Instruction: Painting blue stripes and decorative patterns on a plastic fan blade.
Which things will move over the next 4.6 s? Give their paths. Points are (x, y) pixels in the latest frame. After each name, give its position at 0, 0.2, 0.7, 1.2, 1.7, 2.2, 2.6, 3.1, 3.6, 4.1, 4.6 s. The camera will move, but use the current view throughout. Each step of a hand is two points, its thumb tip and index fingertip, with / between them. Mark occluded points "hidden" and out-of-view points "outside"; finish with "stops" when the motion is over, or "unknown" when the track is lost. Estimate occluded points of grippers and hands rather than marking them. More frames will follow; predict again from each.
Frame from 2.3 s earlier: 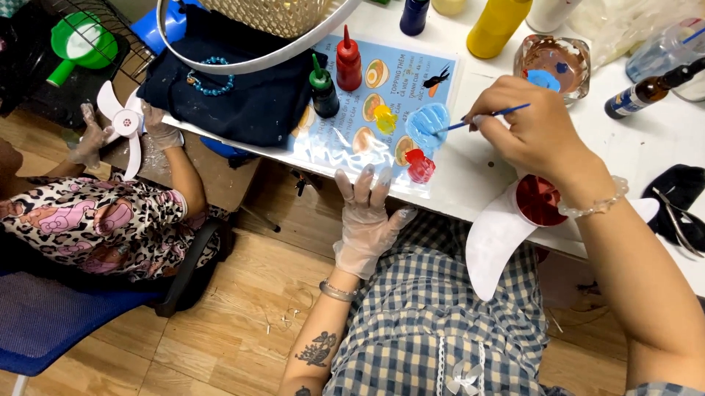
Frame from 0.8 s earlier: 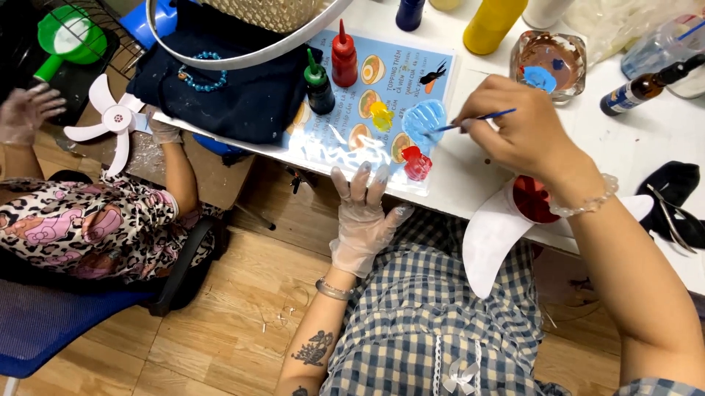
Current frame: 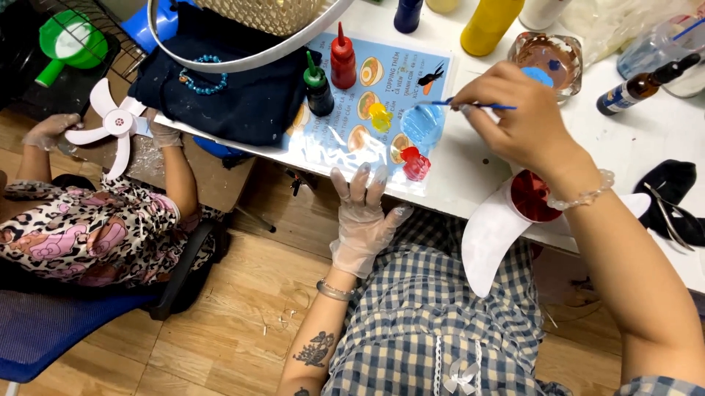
blue paintbrush: (467, 105) (480, 111) (473, 104) (490, 103) (496, 87) (499, 88) (454, 136) (481, 100) (473, 95) (447, 124) (481, 81)
right hand: (467, 103)/(456, 109) (482, 109)/(471, 114) (479, 105)/(466, 109) (490, 99)/(476, 109) (505, 81)/(488, 76) (505, 84)/(490, 73) (454, 132)/(443, 120) (484, 96)/(473, 83) (474, 92)/(462, 81) (446, 120)/(437, 111) (487, 77)/(478, 65)

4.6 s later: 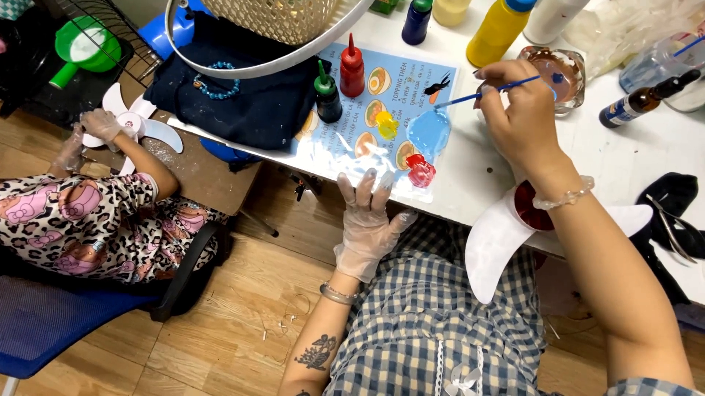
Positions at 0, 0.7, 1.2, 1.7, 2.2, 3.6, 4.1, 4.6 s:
blue paintbrush: (486, 92) (465, 123) (480, 131) (496, 121) (494, 118) (560, 137) (499, 142) (604, 180)
left hand: (409, 213)/(387, 181) (408, 213)/(388, 178) (407, 212)/(390, 180) (409, 212)/(391, 180) (413, 215)/(391, 181) (412, 213)/(392, 181) (411, 215)/(392, 180) (423, 228)/(395, 184)
right hand: (491, 89)/(483, 77) (465, 117)/(458, 110) (481, 126)/(473, 116) (499, 117)/(490, 108) (498, 110)/(490, 106) (580, 132)/(567, 125) (501, 137)/(494, 134) (601, 179)/(604, 174)

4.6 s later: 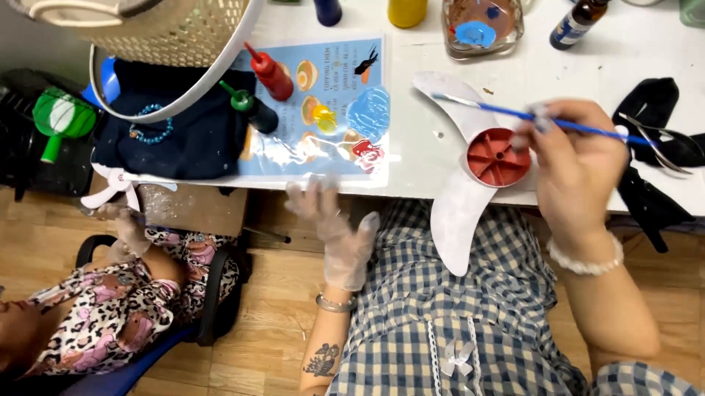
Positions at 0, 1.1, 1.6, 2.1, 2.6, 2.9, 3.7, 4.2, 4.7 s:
blue paintbrush: (542, 120) (625, 233) (596, 234) (576, 234) (606, 252) (602, 289) (653, 371) (625, 377) (575, 341)
white three-blade fan propeller with red hub: (498, 157) (498, 157) (498, 157) (498, 157) (501, 167) (509, 181) (530, 205) (536, 249) (525, 236)
left hand: (371, 218)/(331, 182) (517, 360)/outside outside (418, 314)/(414, 307) (469, 260)/(472, 241) (494, 288)/(491, 254) (534, 342)/(544, 318) (476, 297)/(477, 287) (460, 284)/(462, 269)
right hand: (538, 120)/(541, 113) (642, 241)/(653, 234) (609, 238)/(619, 233) (592, 234)/(595, 231) (610, 257)/(611, 252) (597, 281)/(610, 278) (635, 360)/(638, 349) (617, 375)/(616, 361) (554, 333)/(549, 325)

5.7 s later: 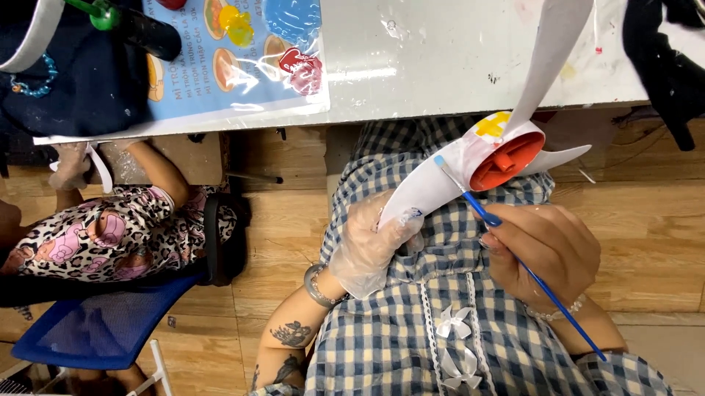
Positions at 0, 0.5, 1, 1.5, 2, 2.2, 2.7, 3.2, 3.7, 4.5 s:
blue paintbrush: (518, 257) (513, 253) (515, 255) (520, 263) (522, 269) (522, 270) (522, 274) (522, 276) (569, 292) (552, 289)
white three-blade fan propeller with red hub: (504, 157) (505, 158) (505, 157) (501, 153) (497, 150) (495, 147) (487, 143) (483, 140) (489, 142) (490, 146)
left hand: (419, 219)/(416, 223) (419, 219)/(417, 225) (417, 219)/(416, 224) (415, 219)/(416, 216) (411, 218)/(416, 205) (410, 216)/(413, 214) (402, 214)/(412, 213) (399, 215)/(411, 205) (402, 215)/(412, 204) (402, 219)/(410, 211)
right hand: (491, 243)/(498, 228) (487, 237)/(495, 223) (491, 241)/(499, 227) (493, 244)/(499, 233) (495, 247)/(499, 236) (495, 250)/(499, 238) (493, 254)/(496, 240) (494, 256)/(498, 244) (541, 275)/(541, 264) (511, 261)/(502, 249)

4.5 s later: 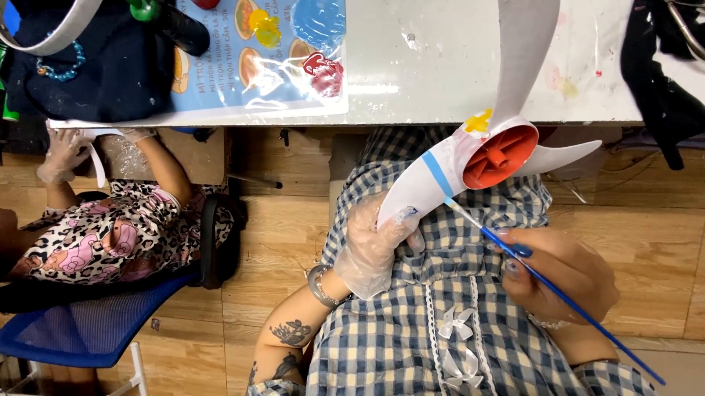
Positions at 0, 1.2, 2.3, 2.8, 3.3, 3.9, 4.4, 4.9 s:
blue paintbrush: (553, 289) (499, 273) (507, 280) (513, 288) (505, 276) (515, 281) (512, 275) (519, 284)
right hand: (515, 261)/(505, 251) (479, 262)/(486, 246) (483, 266)/(494, 253) (490, 268)/(499, 256) (485, 270)/(492, 253) (494, 266)/(502, 255) (491, 264)/(499, 249) (495, 265)/(503, 254)

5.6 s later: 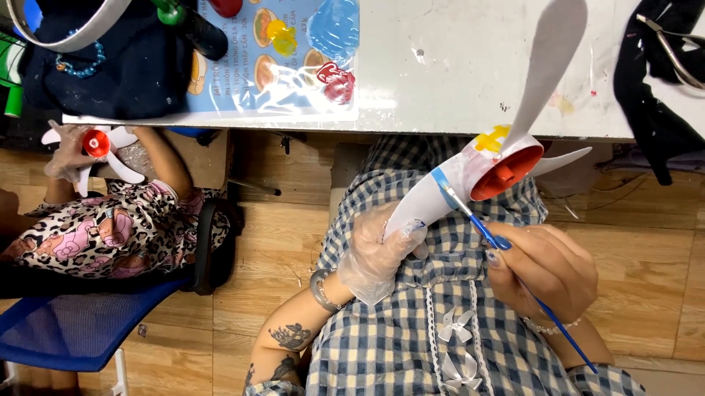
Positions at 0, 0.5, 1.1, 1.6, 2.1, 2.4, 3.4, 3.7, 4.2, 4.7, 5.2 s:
blue paintbrush: (519, 277) (517, 276) (527, 292) (533, 299) (535, 278) (526, 273) (534, 232) (363, 30) (370, 15) (556, 132) (528, 276)
white three-blade fan propeller with red hub: (503, 166) (507, 170) (505, 167) (502, 164) (505, 165) (504, 164) (494, 154) (485, 156) (483, 153) (490, 154) (500, 158)
left hand: (420, 230)/(425, 238) (423, 235)/(430, 219) (420, 232)/(426, 217) (418, 229)/(422, 227) (421, 232)/(426, 238) (421, 231)/(427, 223) (416, 218)/(425, 212) (416, 204)/(426, 198) (415, 202)/(424, 187) (415, 203)/(424, 192) (419, 220)/(422, 235)
right hand: (496, 263)/(501, 252) (493, 259)/(499, 250) (501, 269)/(510, 261) (508, 269)/(515, 267) (507, 257)/(509, 247) (497, 250)/(505, 241) (476, 202)/(486, 197) (339, 34)/(348, 44) (343, 14)/(349, 27) (547, 119)/(537, 127) (504, 253)/(500, 249)

